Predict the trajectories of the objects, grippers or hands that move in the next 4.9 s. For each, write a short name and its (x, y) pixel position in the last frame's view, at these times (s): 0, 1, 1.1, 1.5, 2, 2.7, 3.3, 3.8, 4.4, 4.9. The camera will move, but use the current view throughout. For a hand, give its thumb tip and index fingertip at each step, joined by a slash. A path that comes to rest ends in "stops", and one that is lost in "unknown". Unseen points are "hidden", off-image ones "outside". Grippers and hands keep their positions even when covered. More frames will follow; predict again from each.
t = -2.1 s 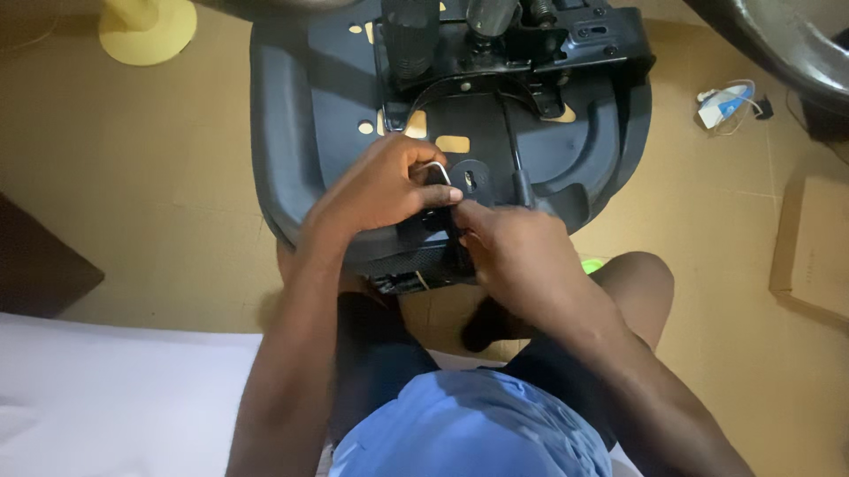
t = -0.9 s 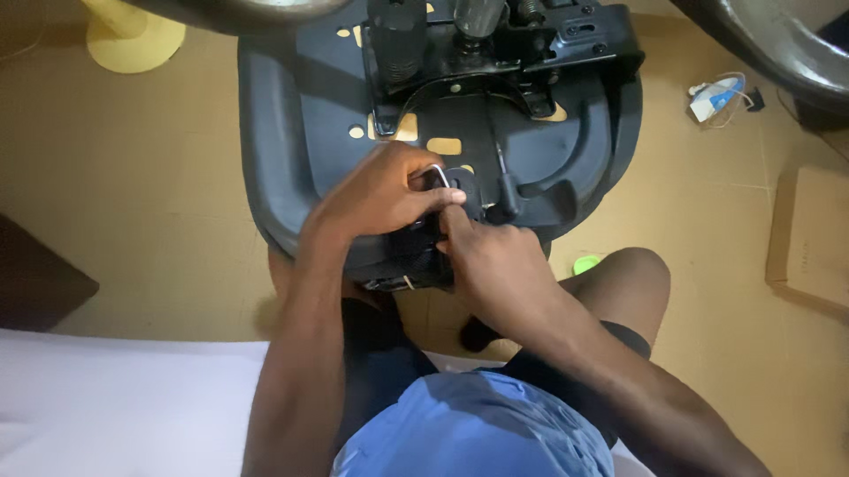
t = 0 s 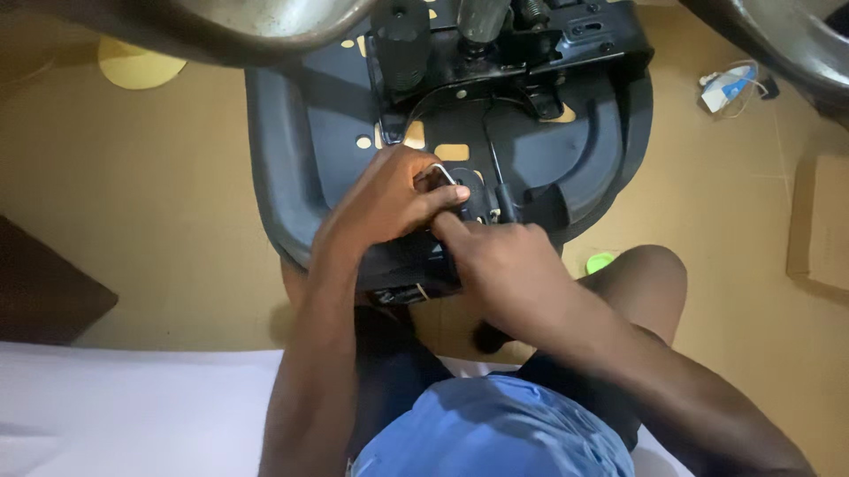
black T-shaped armrest: (438, 252) (447, 236) (448, 235) (455, 232) (455, 236) (455, 236) (455, 236) (455, 236) (461, 223) (471, 227)
silver hex key: (446, 174) (438, 168) (438, 166) (427, 165) (413, 254) (414, 253) (405, 249) (516, 236) (490, 238) (512, 226)
left hand: (461, 195)/(427, 197) (462, 191)/(426, 197) (462, 190)/(426, 189) (455, 179)/(428, 154) (398, 217)/(451, 222) (389, 211)/(434, 191) (381, 203)/(433, 199) (401, 198)/(425, 220) (459, 239)/(427, 207) (463, 232)/(437, 212)
right hand: (463, 258)/(450, 224) (451, 246)/(477, 236) (450, 238)/(469, 231) (518, 277)/(500, 252) (517, 278)/(507, 264) (411, 234)/(403, 176) (410, 267)/(396, 246) (509, 248)/(491, 243) (492, 251)/(479, 234) (511, 230)/(507, 235)

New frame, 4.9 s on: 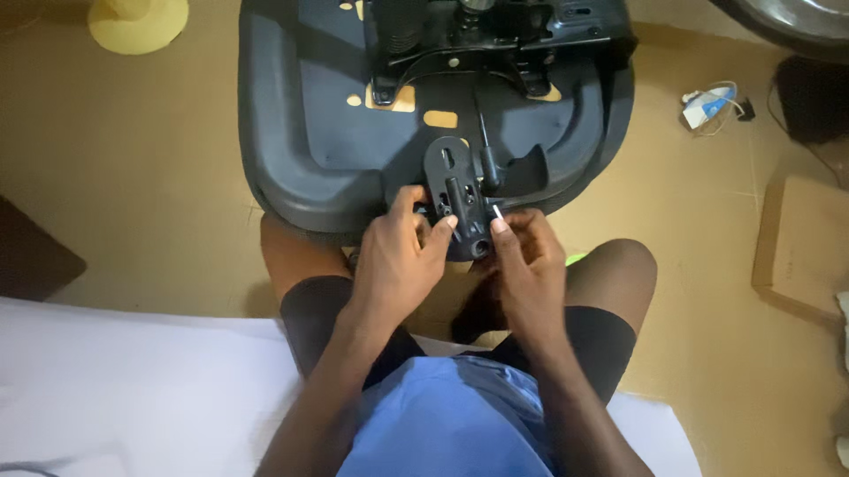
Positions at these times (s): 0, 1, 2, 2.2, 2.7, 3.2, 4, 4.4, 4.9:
black T-shaped armrest: (460, 212) (455, 197) (452, 195) (451, 195) (448, 198) (448, 197) (446, 197) (441, 193) (436, 194)
silver hex key: (499, 217) (469, 198) (466, 193) (465, 194) (457, 199) (460, 191) (478, 193) (442, 165) (449, 150)
black bolt: (444, 204) (444, 204) (445, 187) (444, 191) (442, 195) (439, 188) (438, 196) hidden hidden
left hand: (451, 220)/(427, 199) (452, 206)/(458, 194) (457, 214)/(459, 192) (457, 213)/(460, 189) (454, 215)/(454, 193) stops
right hand: (498, 221)/(493, 227) (488, 209)/(492, 193) (475, 219)/(469, 184) (473, 204)/(481, 195) (458, 210)/(468, 197) (469, 206)/(473, 191) (476, 210)/(466, 165) (450, 216)/(441, 184) (451, 207)/(453, 187)

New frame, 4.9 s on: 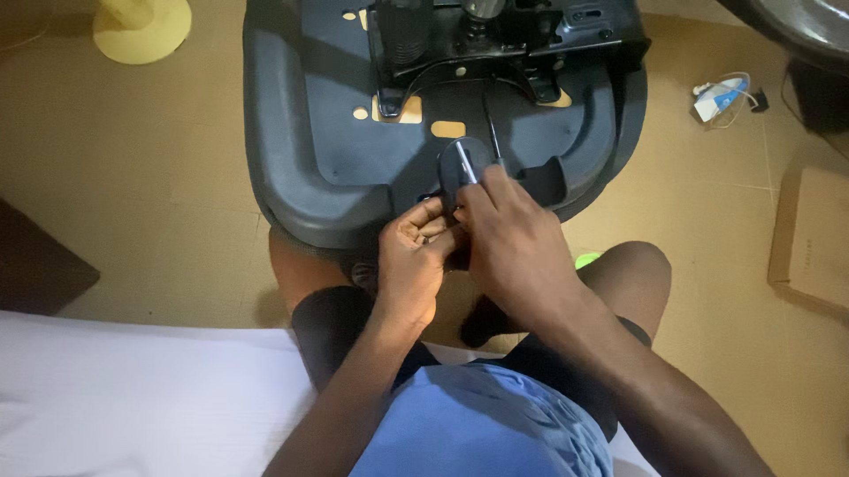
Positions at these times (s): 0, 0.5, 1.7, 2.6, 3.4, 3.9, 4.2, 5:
black T-shaped armrest: (455, 209) (461, 213) (455, 228) (453, 231) (451, 231) (449, 227) (448, 227) (545, 335)
silver hex key: (467, 164) (563, 122) (481, 204) (475, 205) (489, 176) (474, 174) (483, 175) (591, 304)
black bolt: (474, 213) (474, 213) (474, 213) (474, 213) (457, 219) hidden hidden hidden
left hand: (461, 228)/(465, 202) (450, 220)/(451, 201) (444, 199)/(443, 226) (445, 201)/(433, 230) (440, 195)/(441, 220) (433, 189)/(443, 218) (431, 183)/(438, 214) (564, 308)/(547, 337)
right hand: (468, 221)/(471, 202) (563, 174)/(536, 148) (490, 225)/(479, 215) (486, 224)/(477, 214) (484, 215)/(480, 181) (466, 221)/(468, 198) (474, 220)/(472, 197) (616, 321)/(594, 320)

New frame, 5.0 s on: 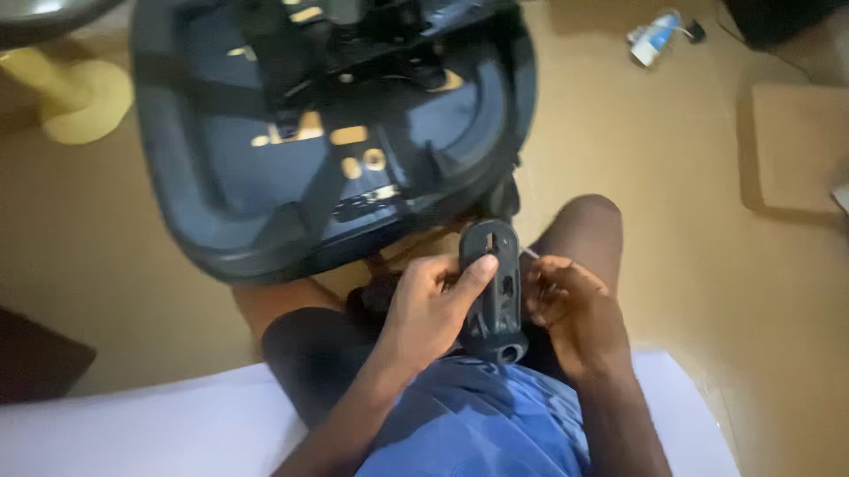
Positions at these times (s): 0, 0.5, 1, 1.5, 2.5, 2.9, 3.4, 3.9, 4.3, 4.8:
black T-shaped armrest: (494, 294) (647, 214) (682, 151) (670, 170) (644, 199) stops
silver hex key: (533, 254) (722, 264) (779, 187) (723, 207) (642, 204) (607, 206) (601, 206) (610, 200) stops
small green tray: (553, 216) (553, 216) (553, 216) (553, 216) (553, 216) (553, 216) (553, 218) (572, 212) stops
left hand: (490, 262)/(487, 295) (713, 177)/(695, 200) (756, 168)/(749, 150) (681, 199)/(685, 192) (599, 201)/(607, 192) (574, 193)/(572, 195) (544, 197)/(546, 195) (560, 204)/(560, 181) (562, 208)/(563, 193) (561, 197)/(561, 189)
right hand: (559, 264)/(539, 268) (717, 269)/(700, 259) (785, 166)/(771, 163) (702, 205)/(710, 194) (627, 201)/(623, 198) (597, 206)/(594, 201) (591, 204)/(590, 202) (601, 196)/(602, 194) stops

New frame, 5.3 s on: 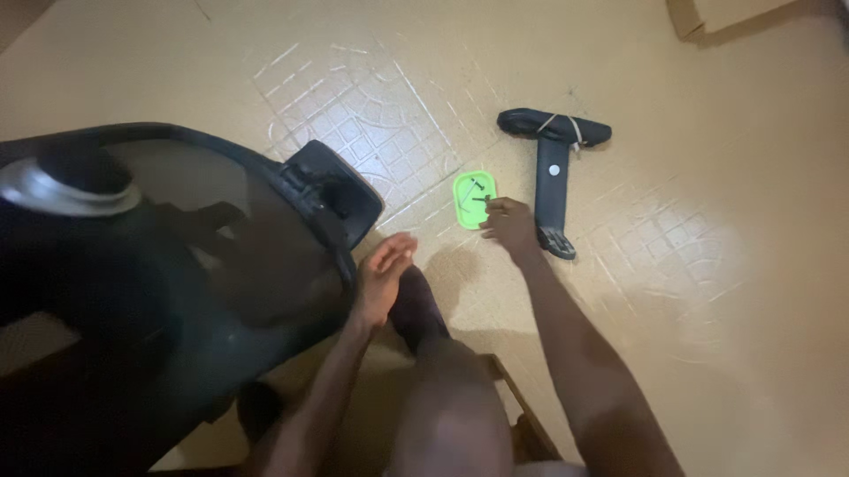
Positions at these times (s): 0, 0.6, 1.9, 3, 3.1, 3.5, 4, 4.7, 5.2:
black office chair: (153, 285) (153, 285) (17, 180) (104, 193) (83, 202) (100, 180) (119, 187) (67, 153) (55, 171)
left hand: (408, 257)/(409, 239) (285, 434)/(274, 380) outside outside outside outside outside outside outside
right hand: (490, 213)/(484, 203) (359, 236)/(344, 220) (65, 299)/(103, 296) outside/(32, 361) (5, 270)/(38, 224) outside (26, 64)/(41, 83) (13, 229)/(44, 204) outside

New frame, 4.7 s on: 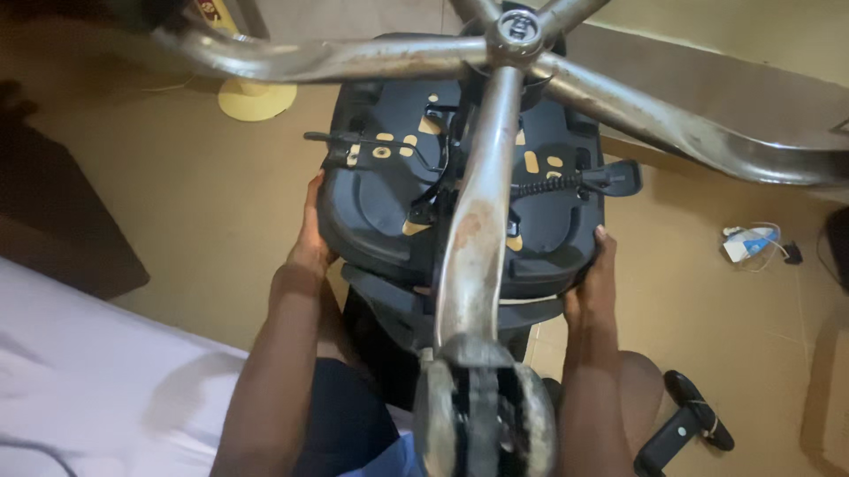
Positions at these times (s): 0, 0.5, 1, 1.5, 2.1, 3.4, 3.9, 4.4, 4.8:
black office chair: (464, 179) (457, 189) (456, 199) (460, 214) (485, 205) (471, 188) (449, 186) (460, 203) (497, 223)
left hand: (317, 177)/(346, 175) (374, 236)/(314, 214) (479, 341)/(413, 251) (312, 302)/(334, 224) (311, 244)/(340, 214) (341, 213)/(353, 209) (344, 213)/(356, 209) (346, 214)/(354, 207) (357, 215)/(359, 207)
right hand: (603, 232)/(580, 224) (587, 211)/(584, 198) (651, 228)/(724, 159) (677, 255)/(713, 221) (673, 281)/(754, 250) (602, 231)/(592, 242) (574, 216)/(542, 210) (557, 238)/(539, 228) (579, 275)/(570, 259)

